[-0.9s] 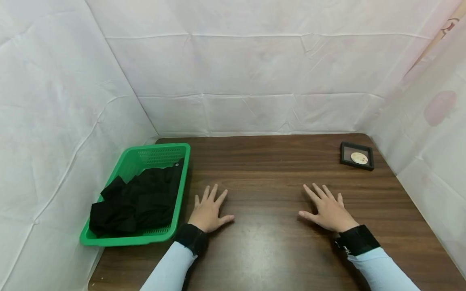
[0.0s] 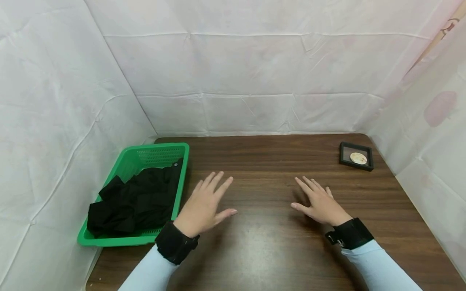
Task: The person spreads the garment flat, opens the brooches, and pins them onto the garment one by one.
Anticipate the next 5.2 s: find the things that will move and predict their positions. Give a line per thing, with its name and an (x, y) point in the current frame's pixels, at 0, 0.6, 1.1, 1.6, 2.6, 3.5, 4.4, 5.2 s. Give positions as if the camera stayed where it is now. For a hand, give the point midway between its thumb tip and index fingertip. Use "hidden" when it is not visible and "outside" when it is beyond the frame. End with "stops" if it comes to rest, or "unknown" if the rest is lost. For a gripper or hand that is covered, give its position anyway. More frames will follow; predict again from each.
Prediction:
black button-up shirt: (138, 202) (138, 202) (138, 202) (138, 202) (148, 208) (147, 206) (143, 202) (145, 172)
left hand: (232, 195) (190, 171) (157, 170) (149, 185) (155, 194) (152, 196) (145, 186) (135, 162)

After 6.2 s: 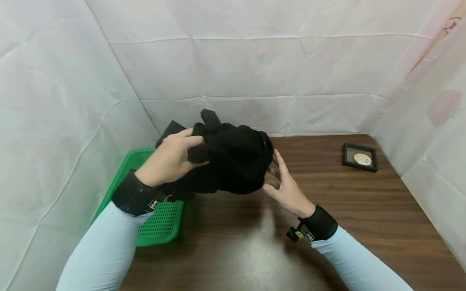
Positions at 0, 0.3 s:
black button-up shirt: (222, 160) (246, 168)
left hand: (207, 158) (234, 166)

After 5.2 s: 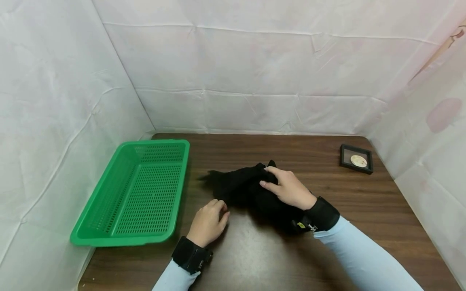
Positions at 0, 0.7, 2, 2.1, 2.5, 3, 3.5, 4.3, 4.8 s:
black button-up shirt: (262, 194) (264, 200) (268, 198) (268, 198) (268, 198) (269, 198) (268, 194) (264, 185) (266, 185)
left hand: (226, 214) (239, 206) (239, 213) (242, 213) (251, 208) (257, 217) (249, 203) (247, 191) (250, 182)
right hand: (261, 177) (271, 175) (296, 178) (297, 179) (309, 172) (289, 190) (280, 226) (280, 188) (268, 161)

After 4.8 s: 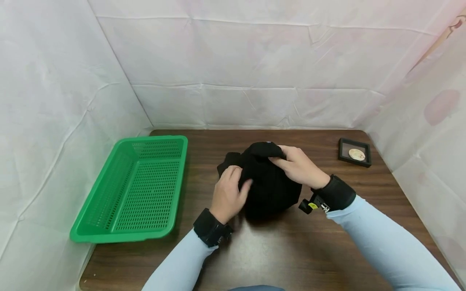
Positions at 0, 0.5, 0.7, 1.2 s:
black button-up shirt: (265, 180) (265, 173) (267, 171) (269, 166)
left hand: (249, 177) (225, 148) (227, 145) (231, 138)
right hand: (267, 156) (281, 150) (285, 148) (297, 136)

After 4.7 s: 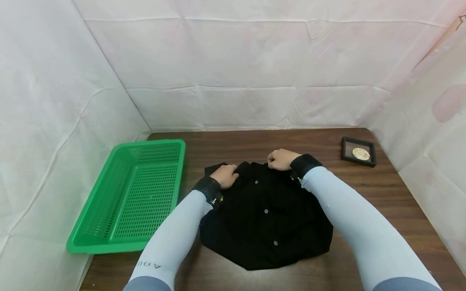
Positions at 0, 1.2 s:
left hand: (237, 174) (252, 199)
right hand: (271, 167) (270, 256)

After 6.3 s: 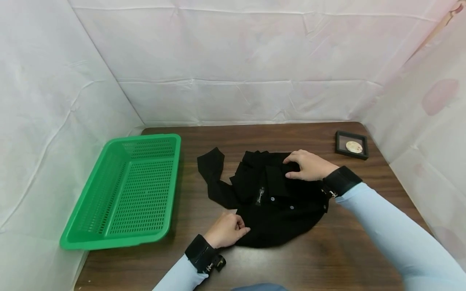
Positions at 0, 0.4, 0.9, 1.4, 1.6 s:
left hand: (245, 233) (247, 233) (247, 224) (239, 198) unknown
right hand: (285, 170) (286, 173) (287, 171) (299, 166) unknown

